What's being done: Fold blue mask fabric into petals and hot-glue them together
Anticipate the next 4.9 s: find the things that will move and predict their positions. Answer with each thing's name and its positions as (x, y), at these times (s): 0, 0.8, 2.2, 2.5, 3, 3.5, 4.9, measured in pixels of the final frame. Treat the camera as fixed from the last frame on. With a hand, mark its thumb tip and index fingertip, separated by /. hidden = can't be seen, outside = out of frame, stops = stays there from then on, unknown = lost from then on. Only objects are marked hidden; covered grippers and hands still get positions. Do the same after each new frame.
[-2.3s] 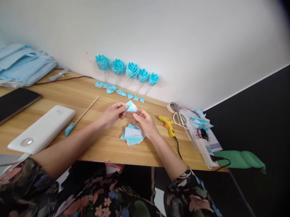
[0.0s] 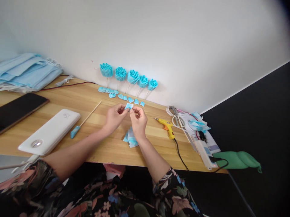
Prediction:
folded blue fabric petal: (129, 107) (127, 106) (133, 114) stops
left hand: (129, 109)/(128, 111) (129, 108)/(124, 112) (134, 116)/(130, 119) (135, 117)/(131, 120) (135, 115)/(130, 119) (136, 118)/(130, 119) (134, 115)/(131, 117)
right hand: (132, 110)/(132, 109) (132, 112)/(128, 109) (140, 113)/(139, 105) (137, 115)/(137, 105) (138, 114)/(138, 106) (137, 114)/(136, 107) (136, 115)/(135, 107)

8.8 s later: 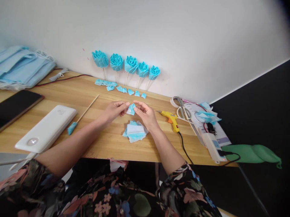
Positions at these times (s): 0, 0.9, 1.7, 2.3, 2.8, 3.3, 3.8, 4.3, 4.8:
folded blue fabric petal: (131, 109) (134, 107) (135, 108) (136, 109) (132, 104) (129, 101) (133, 106) (134, 110) (137, 109)
left hand: (132, 104)/(125, 112) (131, 108)/(129, 111) (132, 110)/(129, 112) (133, 107)/(130, 112) (130, 105)/(126, 108) (128, 103)/(123, 107) (131, 107)/(128, 109) (133, 108)/(130, 111) (135, 116)/(136, 108)
right hand: (134, 108)/(133, 102) (134, 108)/(134, 99) (139, 104)/(135, 100) (135, 107)/(135, 101) (132, 109)/(133, 100) (156, 98)/(156, 92) (142, 103)/(142, 96) (137, 107)/(136, 108) (142, 105)/(140, 107)

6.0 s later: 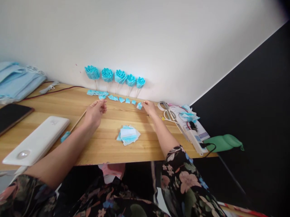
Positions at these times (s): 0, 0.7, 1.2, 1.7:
left hand: (104, 99)/(106, 102) (111, 102)/(113, 108) (135, 128)/(129, 134) (61, 195)/(57, 213)
right hand: (142, 103)/(141, 105) (133, 106)/(129, 102) (131, 112)/(127, 109) (127, 113)/(123, 111)

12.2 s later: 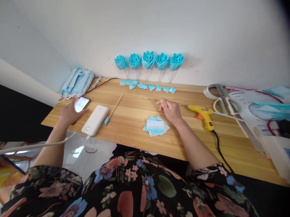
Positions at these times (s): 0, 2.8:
right hand: (161, 100)/(157, 105) (159, 116)/(161, 118)

